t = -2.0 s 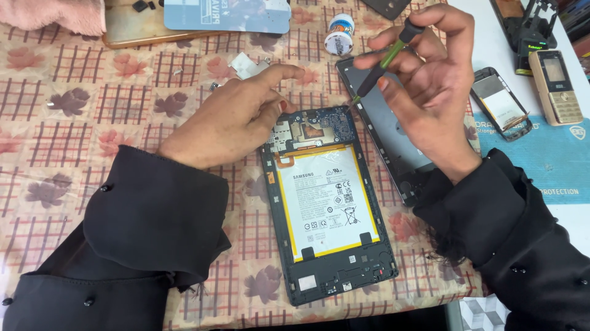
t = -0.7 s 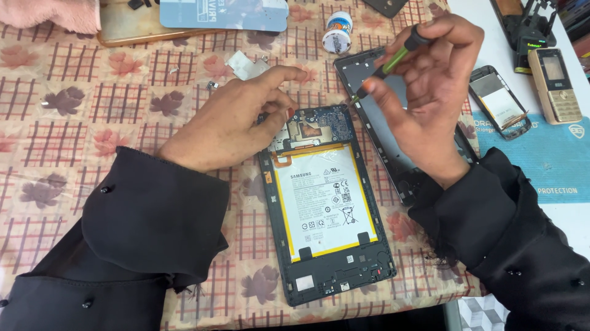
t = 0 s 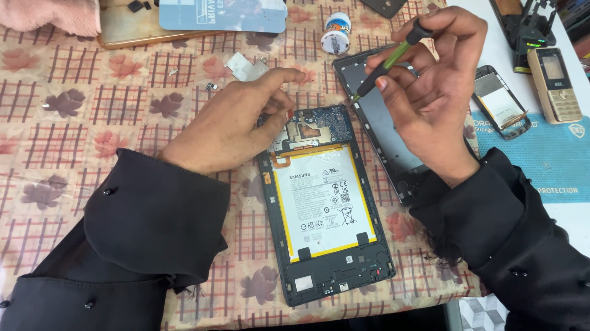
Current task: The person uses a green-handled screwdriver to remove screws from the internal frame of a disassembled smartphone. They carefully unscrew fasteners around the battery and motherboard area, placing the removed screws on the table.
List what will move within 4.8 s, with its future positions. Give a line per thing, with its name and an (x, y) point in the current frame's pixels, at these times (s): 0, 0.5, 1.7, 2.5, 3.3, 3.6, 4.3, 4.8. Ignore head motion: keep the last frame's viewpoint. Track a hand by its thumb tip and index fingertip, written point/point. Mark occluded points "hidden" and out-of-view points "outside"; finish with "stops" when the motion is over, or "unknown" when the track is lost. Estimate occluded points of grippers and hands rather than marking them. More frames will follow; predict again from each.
green and black screwdriver: (388, 63) (406, 55) (390, 63) (392, 71) (420, 59) (463, 39) (415, 68) (381, 89)
left hand: (283, 115)/(302, 78) (284, 115)/(305, 75) (277, 108)/(302, 74) (329, 107)/(341, 97) (340, 115)/(348, 95) (379, 129)/(380, 108) (299, 123)/(297, 102) (284, 130)/(283, 113)
right hand: (383, 81)/(428, 40) (400, 71)/(450, 32) (375, 78)/(426, 36) (383, 71)/(426, 48) (434, 54)/(473, 35) (495, 27)/outside (425, 61)/(454, 30) (391, 80)/(414, 52)

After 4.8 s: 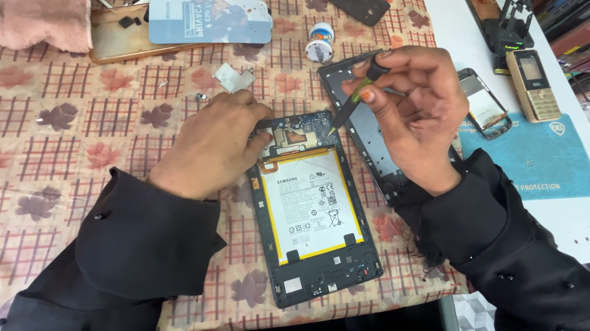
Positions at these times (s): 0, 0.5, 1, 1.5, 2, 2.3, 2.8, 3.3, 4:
green and black screwdriver: (356, 96) (350, 99) (346, 98) (342, 95) (339, 100) (347, 96) (342, 98) (348, 106) (370, 85)
left hand: (266, 137)/(265, 121) (234, 143)/(243, 121) (255, 162)/(247, 119) (252, 160)/(247, 120) (252, 160)/(247, 120) (252, 160)/(247, 120) (267, 129)/(250, 113) (311, 150)/(318, 139) (304, 142)/(308, 141)
right hand: (365, 86)/(385, 60) (359, 93)/(379, 66) (344, 97)/(373, 67) (341, 114)/(368, 69) (335, 114)/(361, 71) (342, 111)/(365, 69) (339, 115)/(360, 67) (341, 113)/(372, 65) (365, 89)/(410, 55)

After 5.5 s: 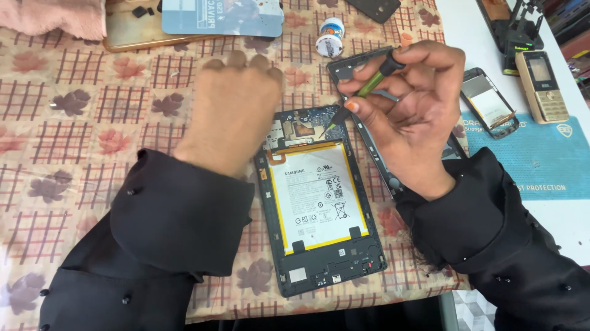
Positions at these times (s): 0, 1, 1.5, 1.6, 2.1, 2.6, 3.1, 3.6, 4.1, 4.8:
green and black screwdriver: (362, 91) (337, 92) (369, 94) (364, 93) (356, 97) (341, 105) (331, 105) (329, 102) (329, 107) (335, 108)
left hand: (258, 94)/(261, 85) (390, 298)/(389, 289) (369, 282)/(367, 270) (380, 289)/(375, 276) (271, 114)/(269, 110) (278, 118)/(273, 112) (279, 128)/(273, 118) (278, 129)/(274, 118) (277, 147)/(276, 123) (305, 141)/(303, 134)
right hand: (356, 96)/(400, 62) (331, 96)/(374, 66) (361, 99)/(412, 68) (356, 101)/(405, 68) (349, 105)/(391, 71) (332, 113)/(367, 79) (317, 119)/(350, 70) (320, 116)/(341, 72) (329, 122)/(350, 79) (330, 115)/(359, 74)

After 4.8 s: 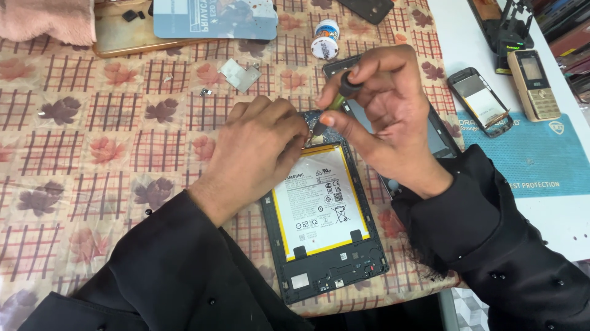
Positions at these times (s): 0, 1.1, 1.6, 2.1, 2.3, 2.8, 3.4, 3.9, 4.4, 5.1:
green and black screwdriver: (332, 110) (346, 96) (415, 45) (401, 58) (369, 76) (328, 84) (327, 83) (329, 82) (327, 82) (317, 94)
left hand: (300, 144)/(298, 137) (304, 142)/(300, 134) (365, 152)/(376, 130) (283, 120)/(286, 110) (263, 124)/(263, 113) (284, 131)/(277, 118) (284, 132)/(277, 119) (284, 131)/(277, 120) (284, 131)/(277, 120) (279, 124)/(279, 120)
right hand: (326, 118)/(355, 77) (354, 95)/(381, 58) (418, 47)/outside (407, 63)/(447, 25) (371, 74)/(409, 46) (332, 83)/(355, 53) (332, 82)/(356, 60) (337, 80)/(358, 59) (333, 81)/(354, 59) (304, 106)/(335, 66)

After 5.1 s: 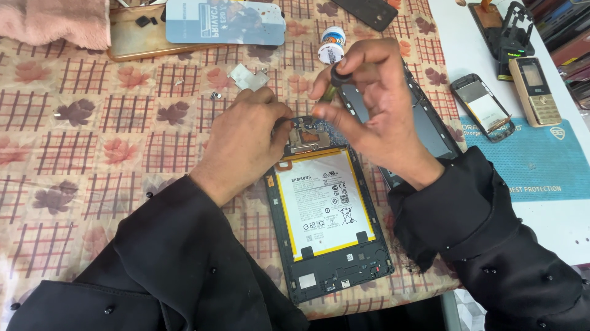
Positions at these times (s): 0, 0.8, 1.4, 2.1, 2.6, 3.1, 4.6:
green and black screwdriver: (326, 97) (326, 87) (325, 89) (326, 85) (323, 85) (320, 85) (326, 81)
left hand: (288, 127)/(287, 122) (287, 125)/(287, 122) (287, 124)/(290, 119) (288, 125)/(291, 119) (287, 126)/(290, 119) (287, 127)/(291, 120) (299, 132)/(302, 127)
right hand: (314, 108)/(345, 70) (325, 97)/(345, 63) (313, 100)/(349, 62) (324, 100)/(350, 56) (320, 100)/(346, 56) (316, 105)/(337, 55) (328, 87)/(350, 52)

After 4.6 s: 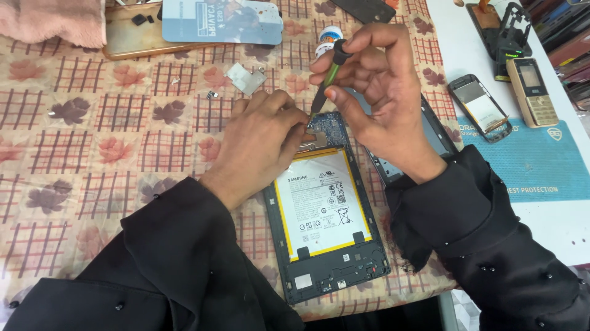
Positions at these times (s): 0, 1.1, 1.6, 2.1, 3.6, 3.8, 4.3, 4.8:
green and black screwdriver: (327, 80) (412, 32) (414, 32) (413, 32) (339, 83) (339, 82) (340, 80) (335, 84)
left hand: (300, 131)/(303, 126) (294, 126)/(295, 120) (296, 121)/(305, 108) (300, 125)/(305, 106) (298, 137)/(289, 114) stops
right hand: (329, 86)/(352, 51) (431, 43)/(490, 1) (435, 43)/outside (435, 41)/outside (339, 90)/(370, 58) (340, 89)/(370, 57) (339, 86)/(372, 54) (331, 92)/(364, 58)

